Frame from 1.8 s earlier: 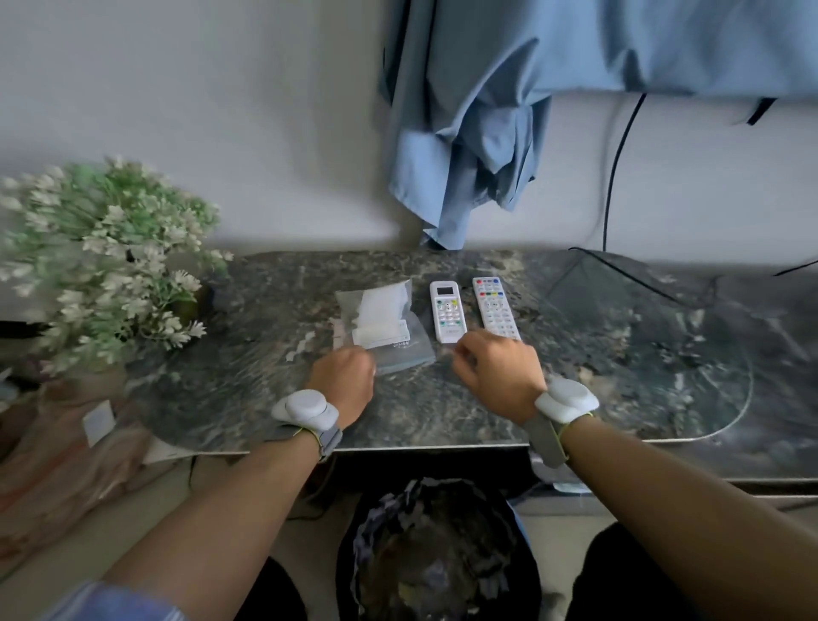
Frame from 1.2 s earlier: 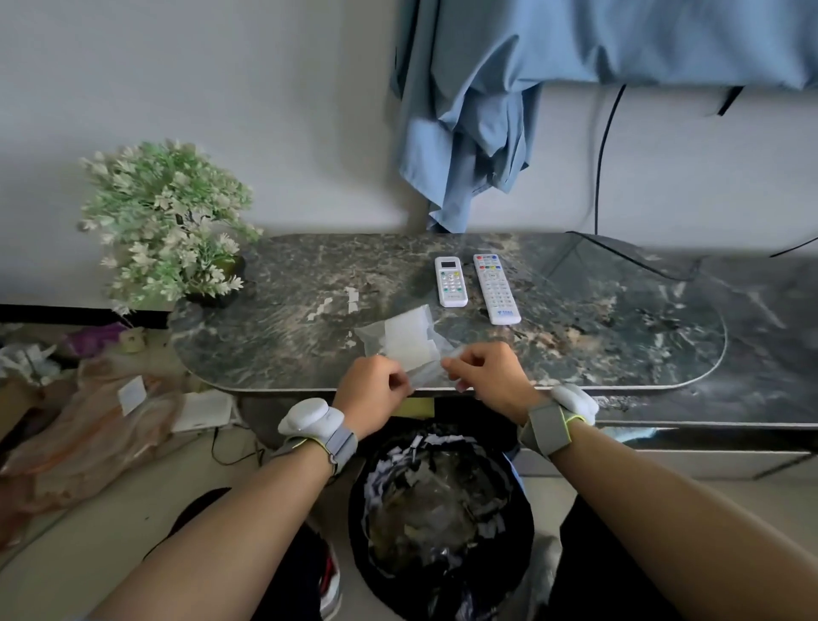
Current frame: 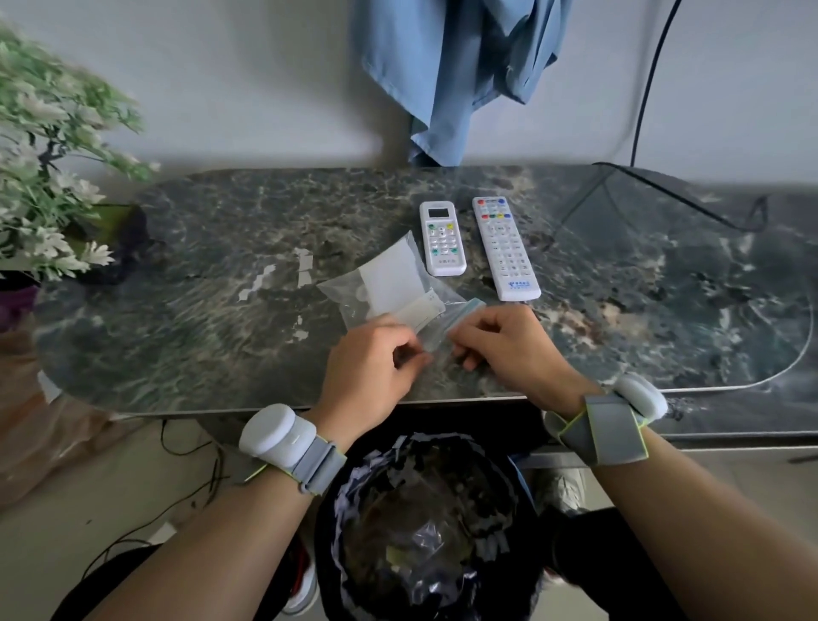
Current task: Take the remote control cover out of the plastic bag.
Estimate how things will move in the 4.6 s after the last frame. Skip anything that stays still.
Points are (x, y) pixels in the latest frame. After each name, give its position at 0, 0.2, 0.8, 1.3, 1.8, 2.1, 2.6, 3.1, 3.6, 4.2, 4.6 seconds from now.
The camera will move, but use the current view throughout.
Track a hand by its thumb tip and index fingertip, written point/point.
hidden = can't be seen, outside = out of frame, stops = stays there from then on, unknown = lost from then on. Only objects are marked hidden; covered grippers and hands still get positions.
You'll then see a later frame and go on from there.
clear plastic zip bag: (399, 296) (402, 290) (403, 291) (404, 295) (405, 293) (405, 292) (402, 291) (403, 298) (420, 309) (425, 319) (426, 318)
translucent remote cover: (397, 282) (398, 277) (401, 278) (400, 280) (404, 281) (404, 279) (399, 278) (402, 283) (406, 285) (412, 304) (413, 309)
left hand: (434, 352)/(421, 353) (424, 340)/(414, 344) (423, 336)/(411, 346) (414, 335)/(408, 341) (426, 355)/(422, 339) (422, 337)/(419, 342) (418, 333)/(415, 341) (402, 322)/(400, 335) (387, 300)/(384, 285) (372, 313)/(369, 281) (370, 315)/(376, 283)
right hand: (450, 332)/(455, 345) (448, 330)/(462, 348) (446, 336)/(456, 353) (452, 345)/(466, 366) (451, 326)/(461, 348) (453, 345)/(472, 373) (439, 341)/(463, 360) (451, 358)/(467, 372) (477, 323)/(453, 316) (469, 332)/(470, 338) (449, 319)/(456, 321)

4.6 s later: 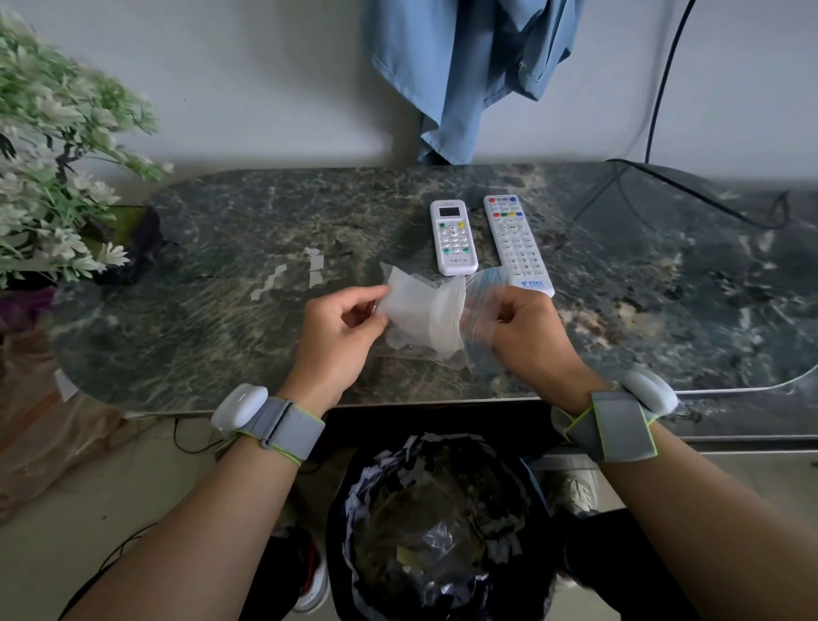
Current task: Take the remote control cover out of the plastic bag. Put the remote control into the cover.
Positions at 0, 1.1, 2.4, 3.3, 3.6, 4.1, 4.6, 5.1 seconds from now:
clear plastic zip bag: (441, 318) (339, 290) (273, 259) stops
translucent remote cover: (424, 309) (452, 315) (442, 331) (424, 343) (413, 328) (408, 354) (418, 351) (363, 336)
long white remote control: (518, 246) (518, 246) (518, 246) (518, 263) (528, 271) (510, 365) (519, 368) (507, 369)
left hand: (382, 315)/(387, 282) (281, 307)/(277, 299) (384, 324)/(395, 313) (350, 306)/(360, 286) (332, 297)/(333, 282) (339, 378)/(357, 366) (401, 343)/(393, 327) (358, 338)/(355, 347)
right hand: (462, 319)/(469, 321) (508, 298)/(512, 301) (475, 357)/(488, 344) (520, 322)/(537, 296) (540, 294)/(532, 307) (525, 403)/(511, 386) (515, 423)/(548, 371) (515, 416)/(530, 373)

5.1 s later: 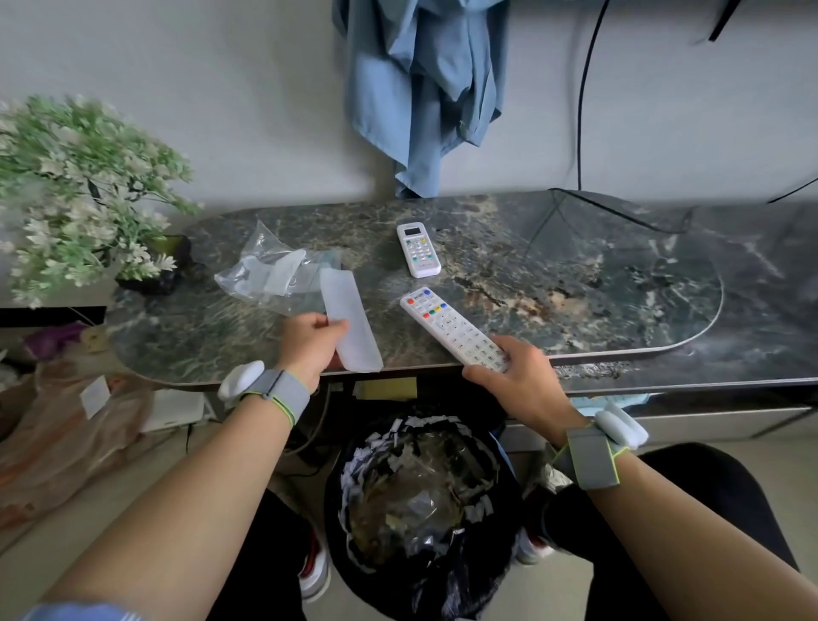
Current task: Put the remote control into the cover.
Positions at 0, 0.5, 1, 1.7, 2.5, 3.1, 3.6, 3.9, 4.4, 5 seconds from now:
translucent remote cover: (350, 320) (349, 322) (351, 312) (357, 312) (304, 332) (313, 340) (303, 336) (320, 321) (321, 313) (318, 322)
long white remote control: (455, 332) (446, 371) (416, 392) (417, 371) (410, 358) (413, 355) (422, 351) (414, 347) stops
left hand: (347, 322)/(344, 328) (350, 378)/(343, 366) (338, 351)/(334, 348) (343, 350)/(347, 350) (359, 355)/(364, 357) (338, 344)/(349, 317) (340, 324)/(346, 310) (367, 329)/(353, 322) (347, 328)/(349, 331) (359, 331)/(353, 339)
right hand: (464, 367)/(478, 340) (476, 410)/(468, 367) (458, 426)/(438, 375) (453, 404)/(442, 365) (421, 387)/(435, 346) (451, 383)/(442, 337) (450, 357)/(439, 354) (436, 368)/(438, 339) (424, 369)/(431, 343) (426, 376)/(431, 343)

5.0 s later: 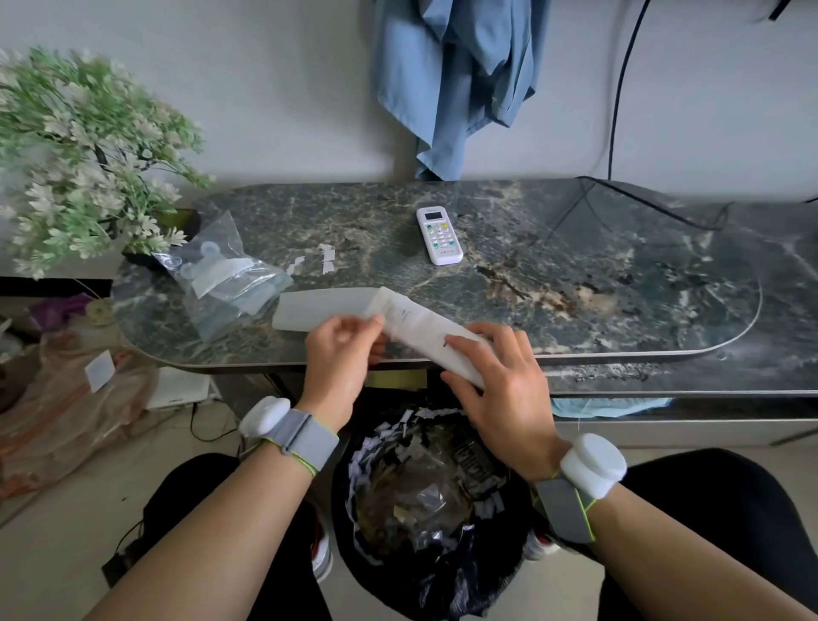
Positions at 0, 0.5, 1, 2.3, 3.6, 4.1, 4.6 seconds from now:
translucent remote cover: (335, 307) (352, 287) (345, 286) (333, 293) (344, 291) (358, 291) (361, 313)
long white remote control: (433, 335) (424, 356) (427, 346) (414, 347) (408, 343) (404, 337) (414, 339)
left hand: (378, 320)/(372, 327) (364, 313)/(340, 304) (382, 320)/(381, 317) (344, 290)/(360, 288) (352, 289)/(369, 287) (391, 313)/(400, 309) (342, 285)/(352, 284)
right hand: (448, 370)/(454, 335) (454, 352)/(425, 373) (441, 373)/(447, 333) (431, 380)/(434, 339) (421, 389)/(433, 373) (420, 384)/(435, 369) (434, 383)/(457, 338)

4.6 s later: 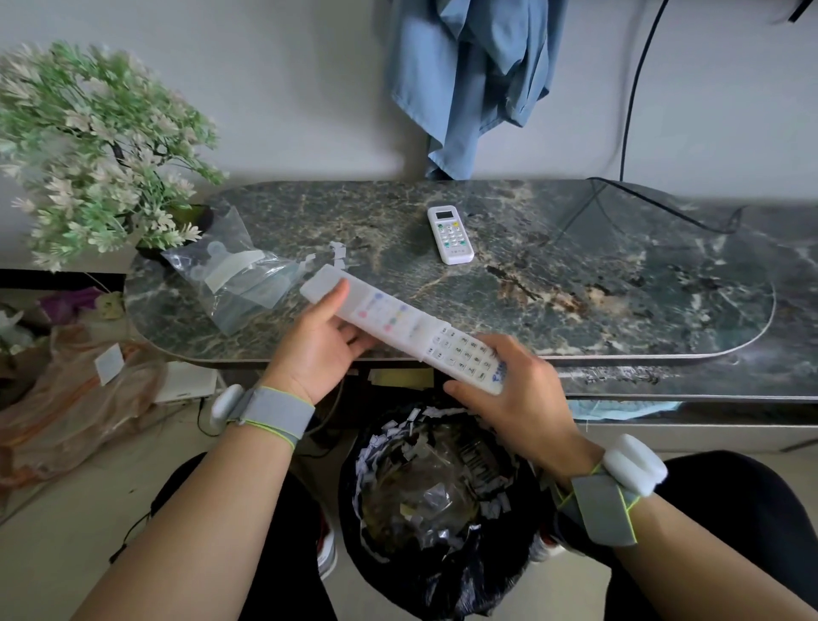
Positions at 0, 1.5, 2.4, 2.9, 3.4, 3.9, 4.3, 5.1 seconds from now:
translucent remote cover: (373, 311) (417, 362) (404, 402) (405, 391) (405, 386) (409, 375) (410, 374) (407, 391)
long white remote control: (426, 338) (453, 341) (439, 361) (442, 358) (439, 349) (444, 341) (447, 341) (449, 356)
left hand: (355, 282)/(365, 282) (445, 382)/(420, 348) (439, 347)/(451, 391) (441, 348)/(452, 388) (441, 342)/(451, 374) (437, 344)/(440, 362) (442, 346)/(442, 361) (444, 373)/(444, 364)
right hand: (445, 382)/(468, 338) (509, 322)/(507, 296) (460, 356)/(466, 355) (481, 337)/(482, 340) (473, 335)/(481, 340) (455, 351)/(465, 357) (466, 343)/(464, 350) (465, 361)/(454, 387)

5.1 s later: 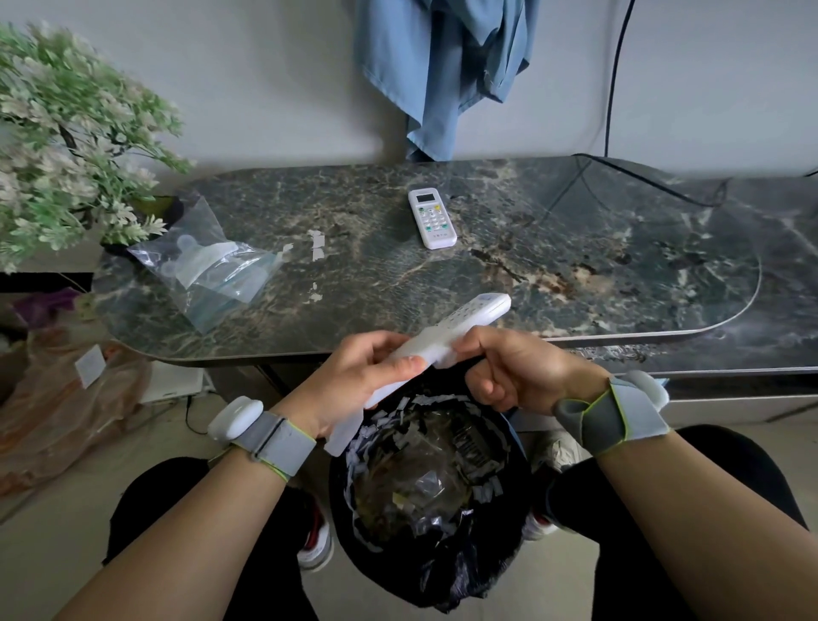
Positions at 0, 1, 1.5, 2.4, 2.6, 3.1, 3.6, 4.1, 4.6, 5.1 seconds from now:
translucent remote cover: (390, 382) (403, 374) (393, 381) (401, 387) (403, 385) (399, 383) (400, 382) (412, 375) (406, 379) (413, 377)
long white remote control: (432, 344) (433, 347) (411, 363) (406, 381) (406, 382) (403, 378) (404, 378) (415, 371) (407, 378) (413, 377)
left hand: (427, 362)/(427, 352) (429, 359)/(432, 361) (421, 361)/(428, 364) (428, 376)/(432, 363) (428, 379)/(430, 360) (424, 392)/(414, 362) (417, 390)/(404, 361) (424, 391)/(412, 365) (419, 408)/(411, 374) (432, 396)/(428, 386)
right hand: (449, 348)/(438, 376) (467, 326)/(478, 329) (463, 315)/(469, 319) (475, 306)/(481, 312) (477, 316)/(482, 319) (452, 335)/(455, 325) (447, 343)/(465, 352) (451, 353)/(459, 356) (473, 323)/(478, 336) (485, 304)/(485, 316)

